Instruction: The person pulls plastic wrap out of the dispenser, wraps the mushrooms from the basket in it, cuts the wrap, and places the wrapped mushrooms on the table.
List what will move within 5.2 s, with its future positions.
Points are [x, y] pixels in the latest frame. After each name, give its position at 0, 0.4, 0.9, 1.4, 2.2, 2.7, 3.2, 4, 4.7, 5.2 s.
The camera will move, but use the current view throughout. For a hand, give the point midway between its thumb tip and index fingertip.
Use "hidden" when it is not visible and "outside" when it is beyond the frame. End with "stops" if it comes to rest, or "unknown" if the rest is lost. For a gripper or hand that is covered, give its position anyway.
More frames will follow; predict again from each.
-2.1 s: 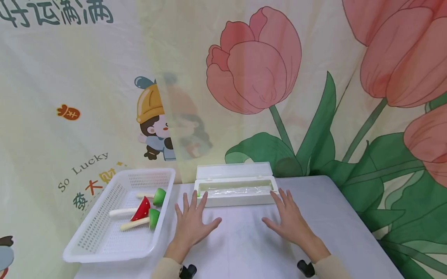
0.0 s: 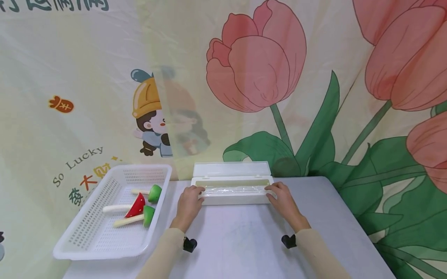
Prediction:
clear plastic wrap sheet: [235, 189] [235, 190] [234, 191] [234, 185] [233, 181] [236, 182] [237, 186] [238, 191] [237, 211] [237, 222]
left hand: [202, 196] [202, 197] [200, 192] [198, 181] [192, 172] [194, 176] [193, 183] [193, 195] [195, 231] [200, 255]
right hand: [265, 194] [264, 194] [264, 191] [267, 180] [272, 168] [279, 171] [283, 179] [288, 193] [284, 227] [280, 249]

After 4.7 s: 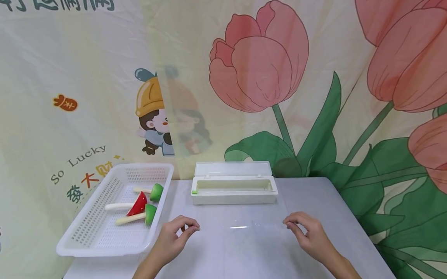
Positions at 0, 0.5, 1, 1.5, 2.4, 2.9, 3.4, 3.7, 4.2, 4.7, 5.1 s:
clear plastic wrap sheet: [239, 209] [239, 221] [239, 222] [238, 224] [239, 225] [240, 208] [240, 198] [239, 191] [238, 187] [239, 181] [239, 209]
left hand: [196, 230] [201, 253] [202, 254] [201, 260] [201, 260] [197, 229] [193, 210] [193, 198] [189, 190] [187, 184] [191, 229]
right hand: [285, 226] [281, 248] [280, 251] [277, 258] [279, 256] [288, 222] [288, 208] [288, 191] [290, 183] [295, 173] [289, 211]

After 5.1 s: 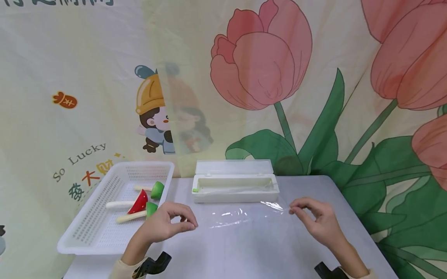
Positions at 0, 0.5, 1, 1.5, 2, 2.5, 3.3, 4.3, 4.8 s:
clear plastic wrap sheet: [241, 208] [241, 233] stops
left hand: [193, 228] [201, 273] outside outside outside [200, 261] [208, 215] [190, 205] [149, 181]
right hand: [291, 211] [281, 260] [278, 275] outside [278, 278] [280, 257] [273, 216] [267, 230] [268, 230]

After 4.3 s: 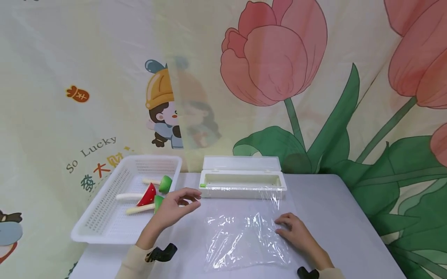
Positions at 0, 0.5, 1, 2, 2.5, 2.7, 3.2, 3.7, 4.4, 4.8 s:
red-capped toy mushroom: [145, 196] [145, 196] [145, 196] [145, 197] [144, 192] [144, 187] [151, 177] [170, 180] [221, 200] [247, 217]
left hand: [197, 200] [157, 175] [142, 183] [135, 198] [136, 196] [135, 191] [142, 181] [164, 183] [215, 205] [240, 221]

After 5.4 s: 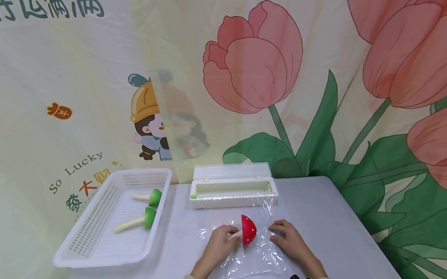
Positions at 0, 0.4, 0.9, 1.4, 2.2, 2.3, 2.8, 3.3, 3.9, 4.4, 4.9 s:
red-capped toy mushroom: [244, 232] [248, 235] [247, 240] [247, 243] [241, 240] [244, 242] [250, 245] [250, 245] [249, 244] stops
left hand: [238, 237] [241, 240] [239, 241] [238, 245] [233, 245] [235, 245] [240, 247] [238, 248] [237, 247] [219, 246] outside
right hand: [268, 235] [268, 236] [277, 248] [277, 261] outside outside [279, 275] [268, 244] [255, 234] [250, 234] [249, 235]

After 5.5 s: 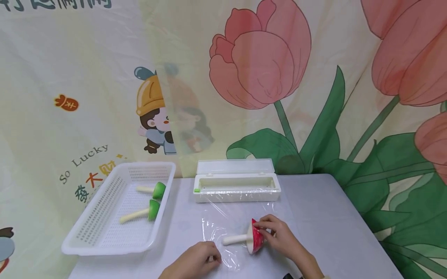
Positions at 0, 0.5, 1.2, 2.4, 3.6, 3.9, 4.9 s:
clear plastic wrap sheet: [239, 229] [241, 223] [241, 221] [241, 220] [241, 219] stops
red-capped toy mushroom: [249, 237] [250, 238] [250, 236] [249, 233] [245, 228] [245, 225] [244, 223]
left hand: [218, 266] [232, 230] [237, 231] [230, 238] [230, 236] stops
right hand: [255, 230] [253, 232] [253, 230] [256, 222] [252, 216] [254, 213] [251, 216]

